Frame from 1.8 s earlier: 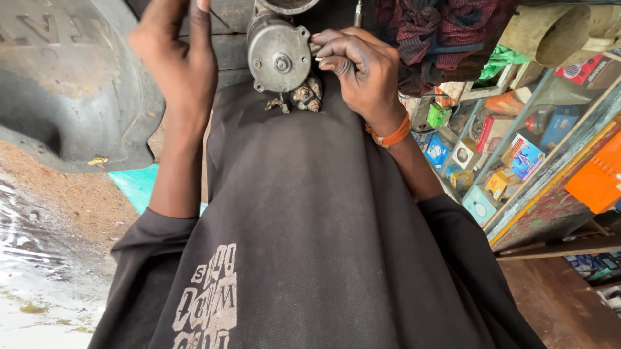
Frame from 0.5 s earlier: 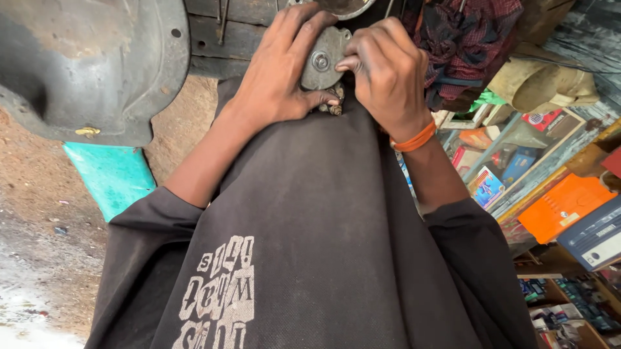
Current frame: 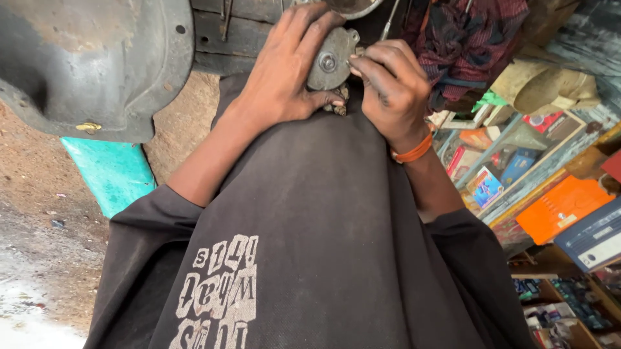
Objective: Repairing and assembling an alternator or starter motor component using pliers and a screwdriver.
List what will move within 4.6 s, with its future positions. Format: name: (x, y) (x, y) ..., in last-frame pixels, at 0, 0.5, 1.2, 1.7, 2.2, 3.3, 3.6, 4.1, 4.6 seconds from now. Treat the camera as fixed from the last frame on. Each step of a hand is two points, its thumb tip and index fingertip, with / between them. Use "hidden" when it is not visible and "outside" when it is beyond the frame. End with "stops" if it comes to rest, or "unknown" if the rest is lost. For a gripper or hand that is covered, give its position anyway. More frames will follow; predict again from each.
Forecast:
grey metal starter motor: (329, 62) (328, 61) (329, 60) (333, 66) (333, 68) (334, 74) (339, 74) (336, 61) (383, 55)
left hand: (341, 103)/(340, 16) (341, 101)/(339, 16) (338, 93)/(338, 13) (343, 101)/(343, 23) (342, 101)/(338, 29) (330, 100)/(343, 31) (337, 101)/(343, 26) (338, 92)/(349, 25) (387, 95)/outside
right hand: (360, 67)/(356, 57) (359, 70)/(355, 66) (355, 67)/(361, 62) (362, 74)/(367, 63) (351, 71)/(363, 75) (365, 99)/(367, 99) (327, 109)/(354, 69) (324, 96)/(341, 78) (373, 111)/(402, 84)

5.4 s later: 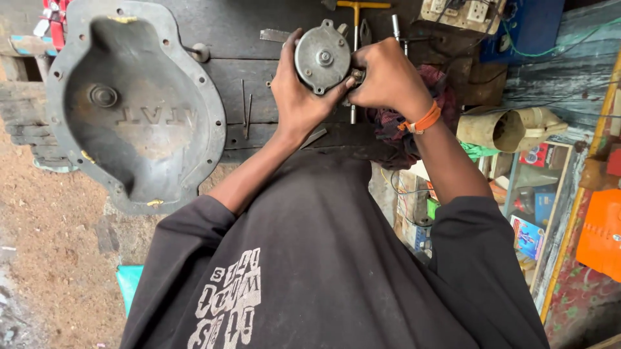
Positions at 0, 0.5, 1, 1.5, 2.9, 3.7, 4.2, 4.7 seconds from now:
grey metal starter motor: (325, 60) (324, 60) (326, 60) (332, 65) (330, 71) (334, 80) (336, 84) (338, 79)
red-handled pliers: (374, 89) (374, 89) (374, 89) (374, 89) hidden (361, 116) (357, 134) (357, 130)
left hand: (351, 79)/(300, 30) (348, 77)/(288, 36) (332, 87)/(291, 32) (331, 95)/(314, 42) (344, 101)/(319, 26) (341, 122)/(329, 37) (341, 125)/(331, 47) (342, 119)/(334, 38)
right hand: (352, 88)/(361, 71) (357, 78)/(350, 53) (373, 122)/(385, 101) (354, 139)/(360, 126) (384, 81)/(397, 70) (360, 148)/(373, 105) (350, 155)/(370, 103) (355, 148)/(371, 101)

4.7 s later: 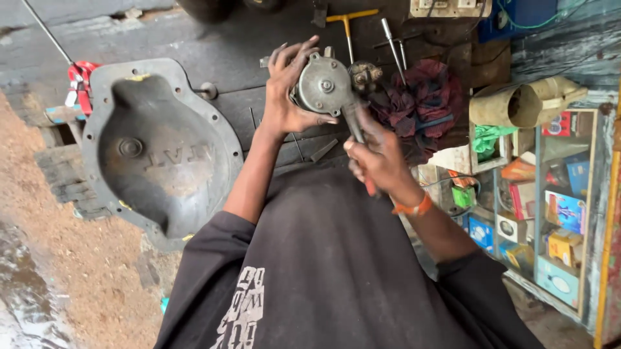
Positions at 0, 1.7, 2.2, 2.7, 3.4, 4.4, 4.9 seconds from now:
grey metal starter motor: (326, 86) hidden hidden hidden (323, 70) (323, 84) (328, 79)
red-handled pliers: (355, 131) (394, 139) (366, 124) (344, 127) (356, 112) (320, 128) (320, 113)
right hand: (356, 147)/(362, 100) (384, 166)/(391, 100) (358, 150)/(367, 89) (354, 172)/(342, 107) (362, 157)/(363, 101) (303, 149)/(319, 99) (300, 146)/(319, 99)

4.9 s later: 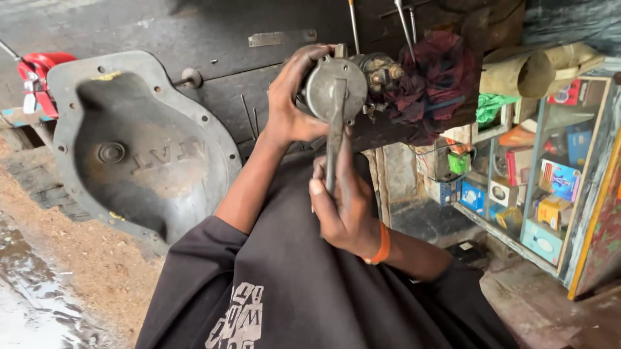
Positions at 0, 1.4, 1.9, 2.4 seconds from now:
grey metal starter motor: (340, 89) (342, 83) (340, 68) hidden
red-handled pliers: (335, 136) (384, 120) (396, 151) (377, 143)
left hand: (348, 119)/(318, 46) (347, 117)/(316, 44) (341, 108)/(308, 47) (301, 88)/(291, 102)
right hand: (313, 173)/(332, 118) (377, 153)/(386, 97) (399, 171)/(401, 126) (379, 152)/(375, 121)

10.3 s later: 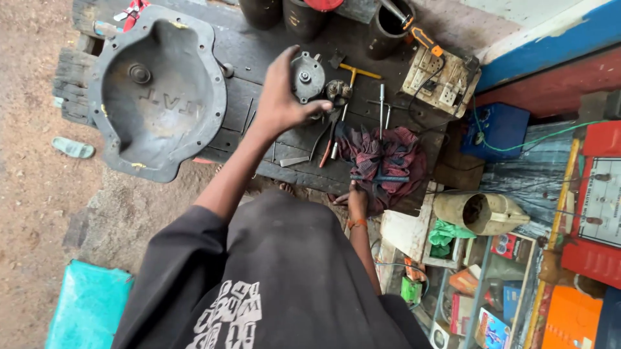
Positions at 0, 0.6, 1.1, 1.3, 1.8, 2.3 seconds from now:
grey metal starter motor: (309, 80) (314, 75) (310, 79) (310, 81) (318, 92) (316, 102)
left hand: (329, 104)/(292, 45) (322, 87)/(298, 33) (323, 95)/(299, 25) (321, 94)/(302, 21) (311, 85)/(306, 18) (302, 94)/(296, 41)
right hand: (355, 177)/(340, 199) (353, 173)/(342, 185) (353, 169)/(338, 192) stops

